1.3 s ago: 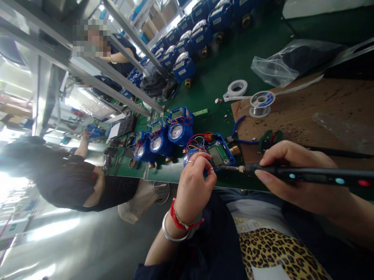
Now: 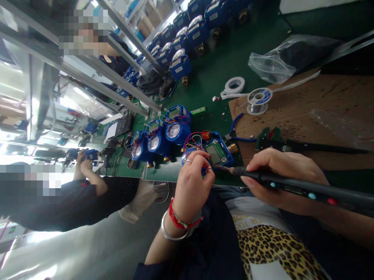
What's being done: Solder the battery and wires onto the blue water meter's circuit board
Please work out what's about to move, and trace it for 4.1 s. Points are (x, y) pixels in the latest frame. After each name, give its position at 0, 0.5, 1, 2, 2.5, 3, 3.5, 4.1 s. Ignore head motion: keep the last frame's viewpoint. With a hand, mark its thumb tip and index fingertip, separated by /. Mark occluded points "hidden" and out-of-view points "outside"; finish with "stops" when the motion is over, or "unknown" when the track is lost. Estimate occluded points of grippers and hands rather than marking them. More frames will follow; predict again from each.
black soldering iron: (289, 185) (291, 183) (305, 173) (314, 165) (317, 161) (319, 160) (303, 151) (236, 170)
left hand: (207, 168)/(211, 170) (207, 168)/(211, 170) (207, 168)/(210, 170) (207, 167)/(210, 170) (207, 168)/(210, 171) (201, 169)/(207, 163) (188, 178)/(193, 170) (202, 174)/(203, 172)
right hand: (247, 176)/(252, 173) (248, 174)/(254, 173) (266, 166)/(277, 163) (276, 162)/(290, 154) (282, 159)/(297, 150) (282, 157)/(300, 147) (264, 155)/(264, 139) (216, 169)/(199, 154)

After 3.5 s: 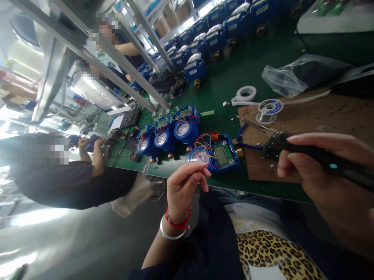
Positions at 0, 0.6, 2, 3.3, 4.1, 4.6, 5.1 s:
black soldering iron: (318, 156) (252, 167) (260, 170) (260, 178) (268, 176) (277, 174) (273, 175)
left hand: (200, 173)/(206, 165) (213, 170)/(213, 169) (215, 170)/(217, 172) (209, 169)/(210, 170) stops
right hand: (278, 157)/(280, 142) (229, 166)/(220, 147) (240, 162)/(234, 147) (241, 172)/(241, 155) unknown

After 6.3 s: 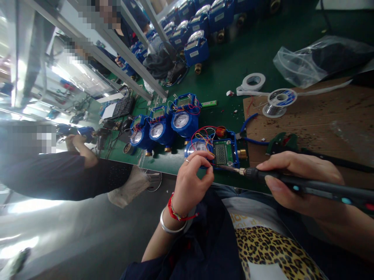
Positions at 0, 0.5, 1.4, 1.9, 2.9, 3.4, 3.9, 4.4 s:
black soldering iron: (294, 184) (294, 184) (293, 184) (295, 183) (293, 181) (296, 180) (293, 165) (241, 175)
left hand: (210, 167)/(212, 170) (211, 167)/(212, 170) (210, 167)/(212, 171) (211, 167)/(212, 171) (210, 167)/(212, 170) (210, 167)/(212, 170) (207, 161)/(206, 165) (205, 161)/(205, 164)
right hand: (266, 175)/(264, 173) (265, 176)/(264, 172) (264, 176)/(263, 172) (266, 177)/(265, 173) (264, 175)/(263, 171) (267, 175)/(264, 171) (255, 165)/(254, 149) (219, 164)/(206, 154)

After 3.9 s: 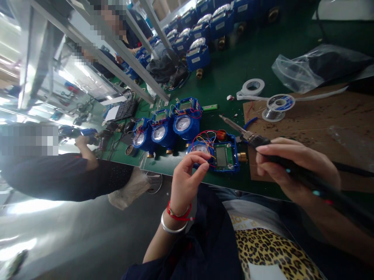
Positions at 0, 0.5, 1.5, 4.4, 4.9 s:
black soldering iron: (289, 167) (240, 177) (236, 175) hidden hidden
left hand: (208, 163)/(207, 166) (206, 163)/(206, 166) (204, 164)/(204, 169) (189, 180)/(206, 162) (207, 190)/(217, 163)
right hand: (254, 167)/(252, 152) (219, 166)/(207, 156) (220, 165)/(205, 153) unknown

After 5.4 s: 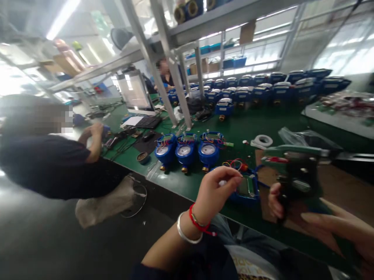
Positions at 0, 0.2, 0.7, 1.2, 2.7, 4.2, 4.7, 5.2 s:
black soldering iron: hidden hidden hidden hidden hidden hidden (354, 176) (346, 177)
green and black wire stripper: (304, 194) (303, 210) (309, 208) (313, 204) (335, 198) (347, 187) stops
left hand: (243, 179)/(243, 180) (245, 180)/(246, 182) (247, 179)/(248, 185) (249, 179)/(251, 184) (265, 159)/(267, 160) (265, 160)/(263, 163) stops
right hand: (304, 217)/(274, 200) (302, 230)/(268, 211) (304, 230)/(273, 220) (309, 230)/(275, 219) (322, 210)/(323, 196) unknown

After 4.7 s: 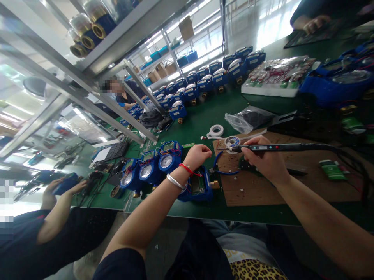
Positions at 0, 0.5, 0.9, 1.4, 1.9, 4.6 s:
left hand: (211, 154)/(212, 156) (211, 154)/(212, 156) (211, 154)/(212, 156) (211, 153)/(212, 155) (211, 153)/(211, 155) (190, 169)/(193, 169)
right hand: (243, 149)/(246, 147) (239, 151)/(242, 149) (239, 152)/(242, 150) (251, 147)/(254, 143) (243, 152)/(245, 147) (306, 114)/(306, 123)

